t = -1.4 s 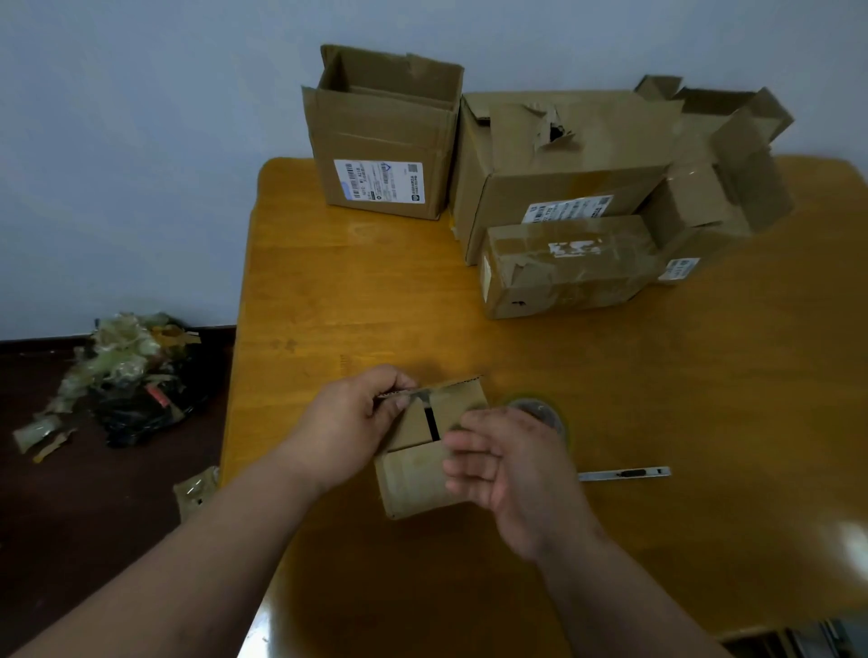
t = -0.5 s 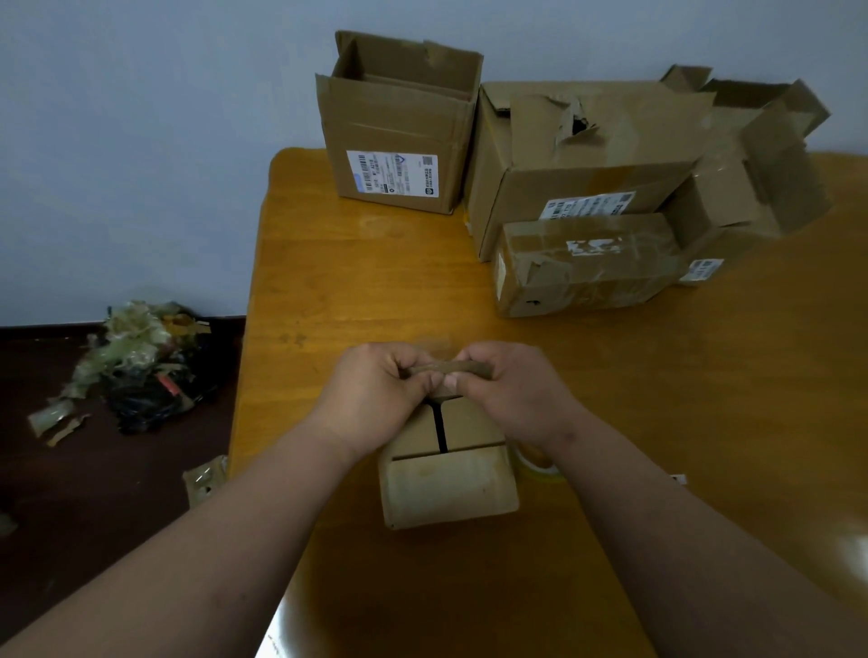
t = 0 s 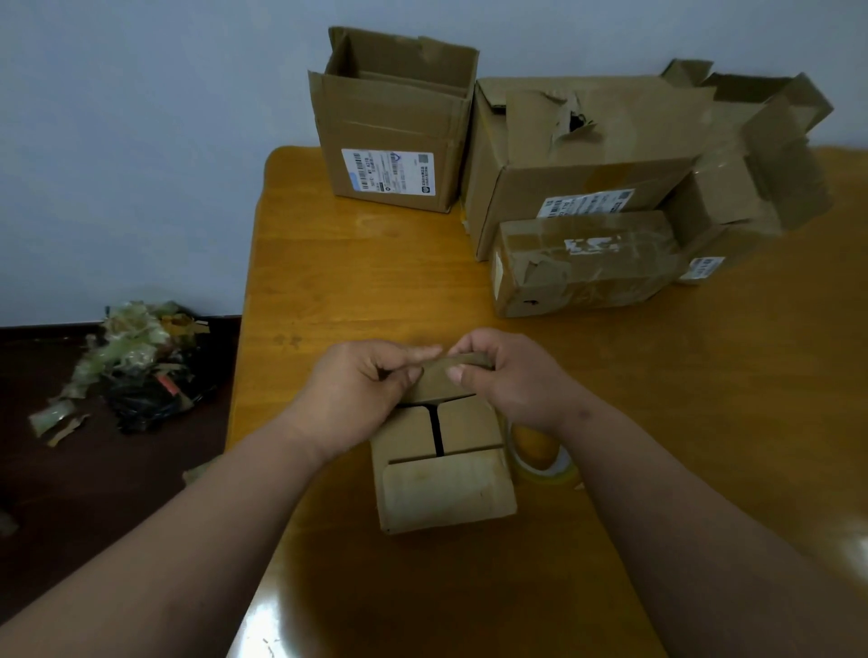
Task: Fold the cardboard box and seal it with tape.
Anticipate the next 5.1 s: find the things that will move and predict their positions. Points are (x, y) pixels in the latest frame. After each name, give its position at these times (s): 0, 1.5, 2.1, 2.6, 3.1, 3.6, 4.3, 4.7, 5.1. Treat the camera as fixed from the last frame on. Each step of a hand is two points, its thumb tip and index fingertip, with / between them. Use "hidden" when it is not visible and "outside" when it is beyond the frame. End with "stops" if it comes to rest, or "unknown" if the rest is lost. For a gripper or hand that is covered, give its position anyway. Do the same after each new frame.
small cardboard box: (442, 450) (442, 451) (425, 459) (422, 450) (432, 443) stops
yellowish packing tape roll: (542, 453) (542, 453) (542, 453) (542, 453) (542, 455) (568, 429) (763, 592) outside hidden
left hand: (416, 366)/(446, 346) (422, 378)/(416, 381) (410, 417)/(434, 383) (415, 441)/(401, 367) (402, 405)/(383, 358) (384, 366)/(360, 316) (612, 489)/(619, 409) (605, 487)/(605, 478) (599, 528)/(570, 512)
right hand: (446, 369)/(445, 368) (437, 380)/(445, 382) (448, 401)/(432, 384) (426, 459)/(446, 384) (533, 471)/(546, 419) (540, 434)/(548, 423) (612, 411)/(562, 404) (610, 436)/(553, 430) (583, 590)/(550, 512)

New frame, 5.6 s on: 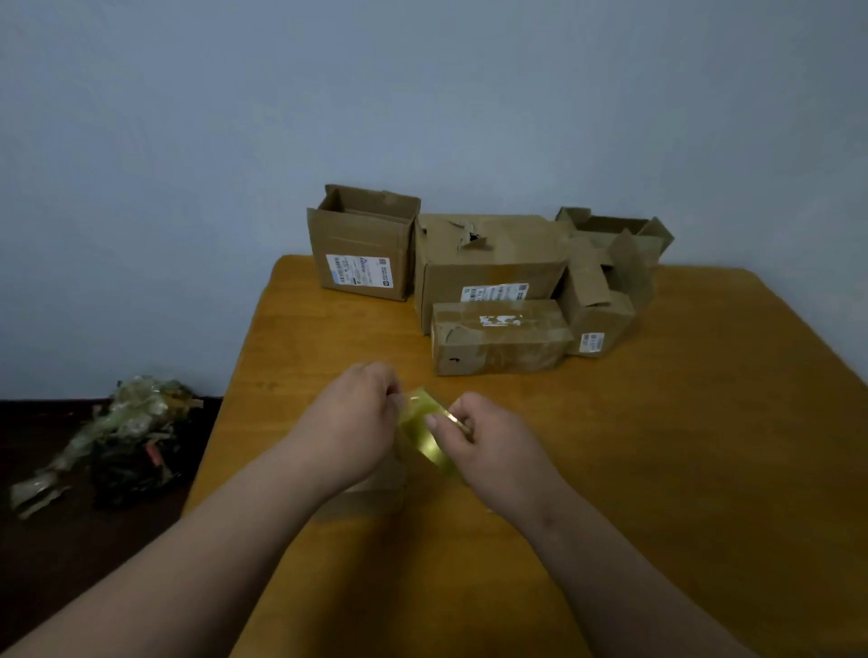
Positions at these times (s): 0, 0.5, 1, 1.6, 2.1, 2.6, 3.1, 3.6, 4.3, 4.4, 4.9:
small cardboard box: (369, 494) (369, 494) (369, 494) (369, 494) (369, 494) (369, 494) (369, 494) (369, 494) (378, 460) stops
yellowish packing tape roll: (433, 431) (391, 406) (306, 348) (313, 348) (325, 375) (330, 373) (344, 380) (351, 383) (383, 370) (395, 372) (422, 403)
left hand: (401, 389)/(402, 405) (359, 388)/(344, 396) (291, 367)/(283, 376) (256, 397)/(252, 406) (272, 453)/(260, 458) (282, 448)/(271, 454) (297, 461)/(291, 471) (286, 436)/(265, 410) (385, 460)/(323, 394) (380, 459)/(322, 395) (380, 453)/(324, 396)
right hand: (426, 412)/(444, 430) (423, 429)/(424, 430) (358, 376)/(389, 383) (366, 375)/(409, 386) (369, 398)/(405, 399) (372, 394)/(407, 393) (380, 410)/(413, 408) (388, 419)/(415, 411) (415, 403)/(440, 414) (414, 415)/(442, 411) (417, 426)/(448, 436)

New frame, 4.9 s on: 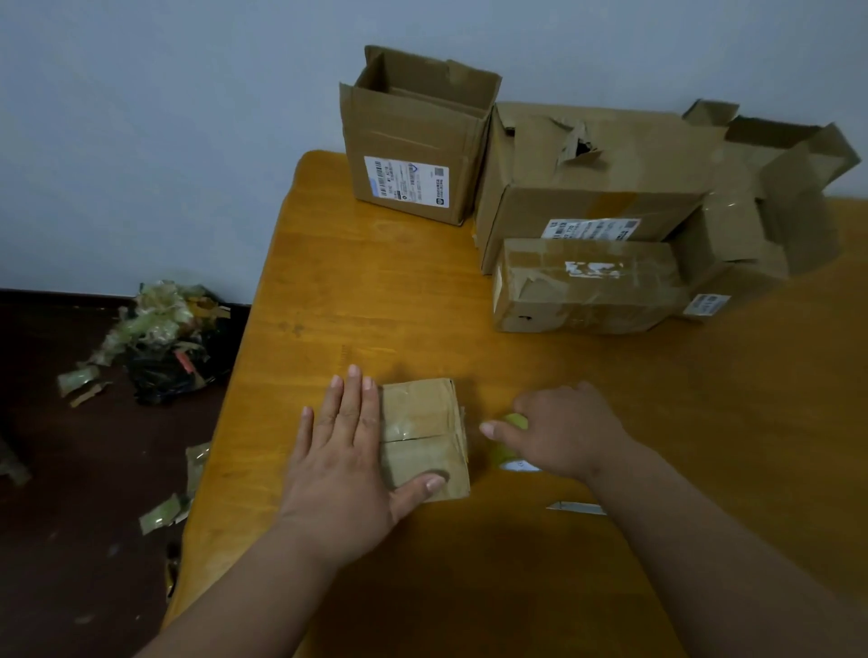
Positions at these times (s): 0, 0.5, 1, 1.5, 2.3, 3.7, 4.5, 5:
small cardboard box: (418, 438) (392, 437) (408, 435) (402, 435) (429, 428) (393, 466) (385, 464) (407, 455)
yellowish packing tape roll: (518, 442) (482, 444) (476, 430) (493, 443) (516, 390) (468, 400) (513, 442) (482, 449)
left hand: (439, 472)/(363, 371) (482, 482)/(434, 375) (436, 508)/(417, 386) (437, 505)/(429, 374) (432, 496)/(434, 367) (408, 511)/(362, 367) (363, 548)/(343, 430) (435, 498)/(432, 366)
right hand: (481, 416)/(514, 425) (452, 423)/(484, 436) (454, 435)/(471, 438) (485, 428)/(489, 434) (528, 358)/(513, 379) (504, 374)/(460, 371) (477, 434)/(505, 432) (454, 445)/(474, 432)

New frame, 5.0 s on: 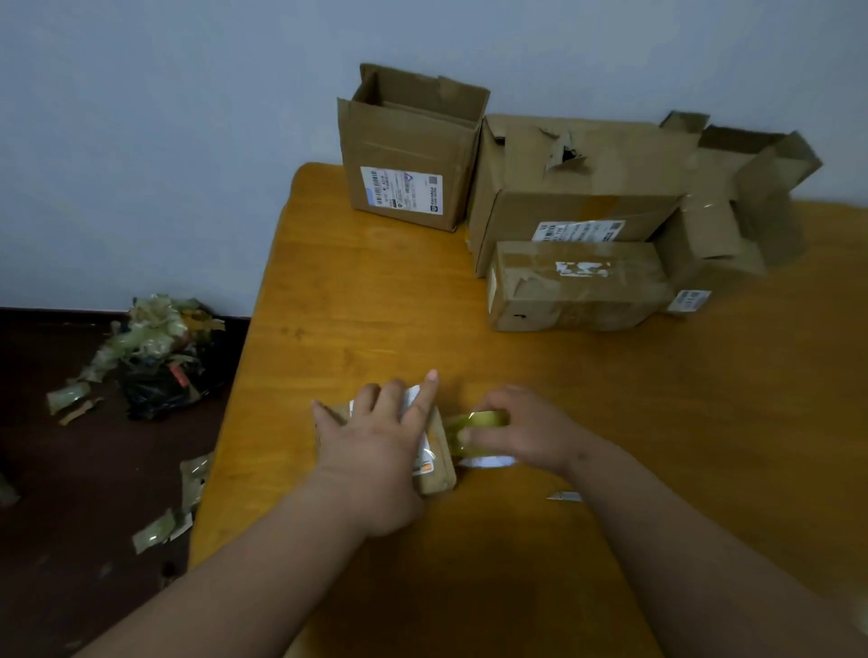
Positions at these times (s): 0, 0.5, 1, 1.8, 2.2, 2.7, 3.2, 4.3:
small cardboard box: (414, 445) (405, 487) (391, 469) (446, 507) stops
yellowish packing tape roll: (484, 440) (438, 438) (488, 445) (482, 441) (503, 428) (511, 412) (504, 406) (516, 385)
slim silver utility knife: (566, 497) (566, 497) (566, 497) (566, 497) (566, 497) (566, 497) (584, 484) (504, 423)
left hand: (441, 488)/(435, 359) (399, 548)/(364, 412) (387, 552)/(350, 418) (469, 412)/(448, 412) (478, 407)/(470, 393) (507, 404)/(495, 405) (496, 400)/(487, 409) (497, 395)/(488, 407)
right hand: (458, 436)/(476, 424) (406, 438)/(449, 425) (455, 434)/(501, 435) (472, 444)/(469, 421) (498, 443)/(501, 408) (532, 414)/(534, 360) (591, 494)/(592, 491) (514, 426)/(484, 422)

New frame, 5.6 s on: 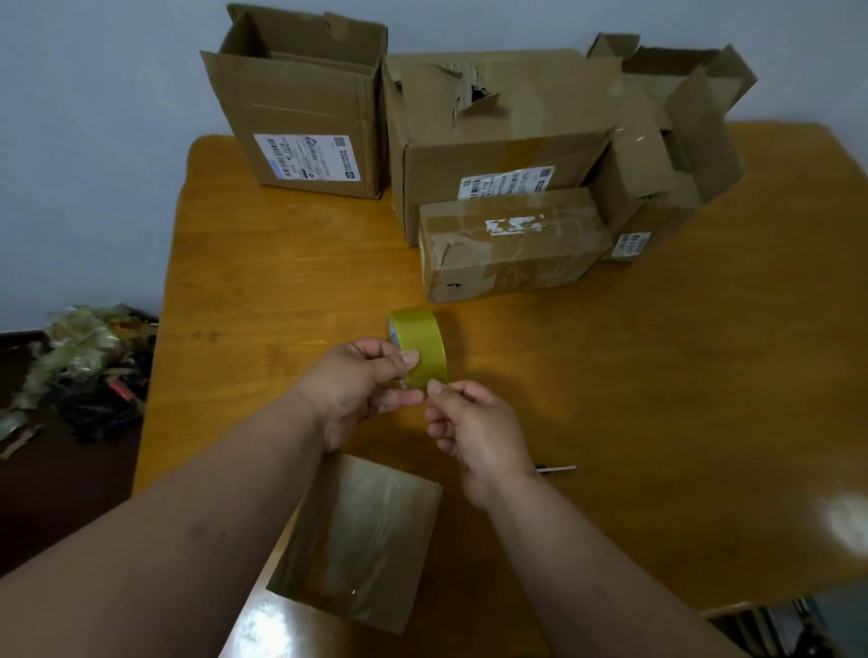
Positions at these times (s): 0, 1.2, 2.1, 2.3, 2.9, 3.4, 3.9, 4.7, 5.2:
small cardboard box: (361, 540) (361, 540) (354, 558) (351, 557) (350, 564) (337, 548) (333, 556) (292, 575) (299, 562)
yellowish packing tape roll: (418, 347) (482, 382) (488, 387) stops
left hand: (419, 357)/(405, 362) (487, 411)/(470, 394) (350, 483)/(303, 396) (357, 506)/(301, 434) (347, 488)/(341, 453) (297, 484)/(264, 464) (343, 493)/(290, 420) (251, 519)/(241, 477) (219, 508)/(290, 515)
right hand: (425, 384)/(426, 398) (510, 427)/(500, 426) (387, 470)/(384, 431) (342, 515)/(351, 435) (362, 477)/(374, 471) (382, 472)/(374, 463) (384, 500)/(377, 494) (312, 505)/(369, 443) (389, 476)/(354, 473)

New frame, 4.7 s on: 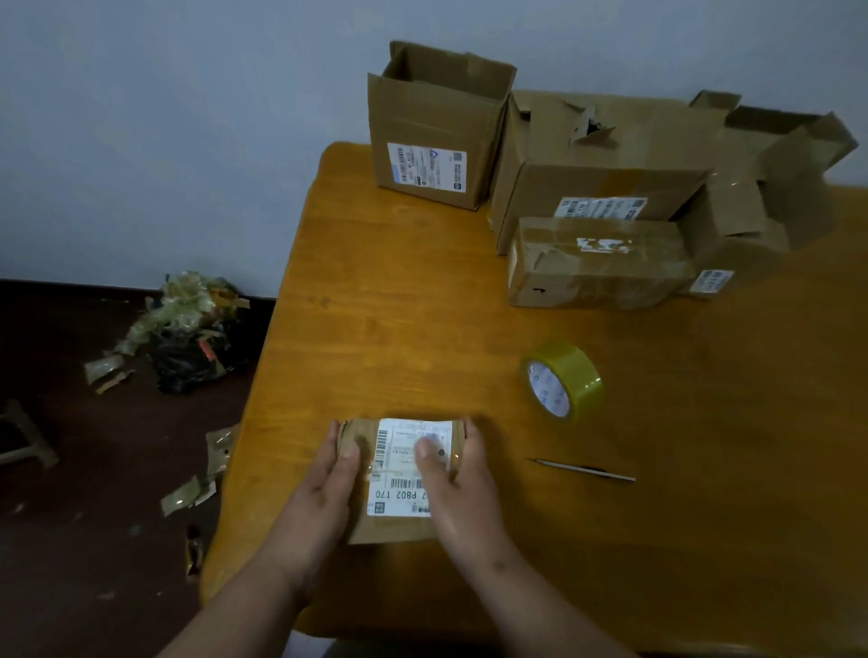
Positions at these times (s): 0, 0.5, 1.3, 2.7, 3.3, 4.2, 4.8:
small cardboard box: (401, 480) (406, 474) (418, 470) (410, 486) (442, 493) (522, 446) (719, 421)
left hand: (367, 434)/(348, 411) (335, 427)/(385, 449) (372, 423)/(373, 392) (370, 428)/(361, 431) (446, 450)/(409, 431) (503, 418)/(476, 374) (731, 399)/(729, 397)
right hand: (411, 440)/(453, 407) (472, 434)/(440, 428) (484, 403)/(451, 417) (428, 448)/(441, 414) (496, 443)/(509, 410) (575, 440)/(556, 421) outside/(801, 401)

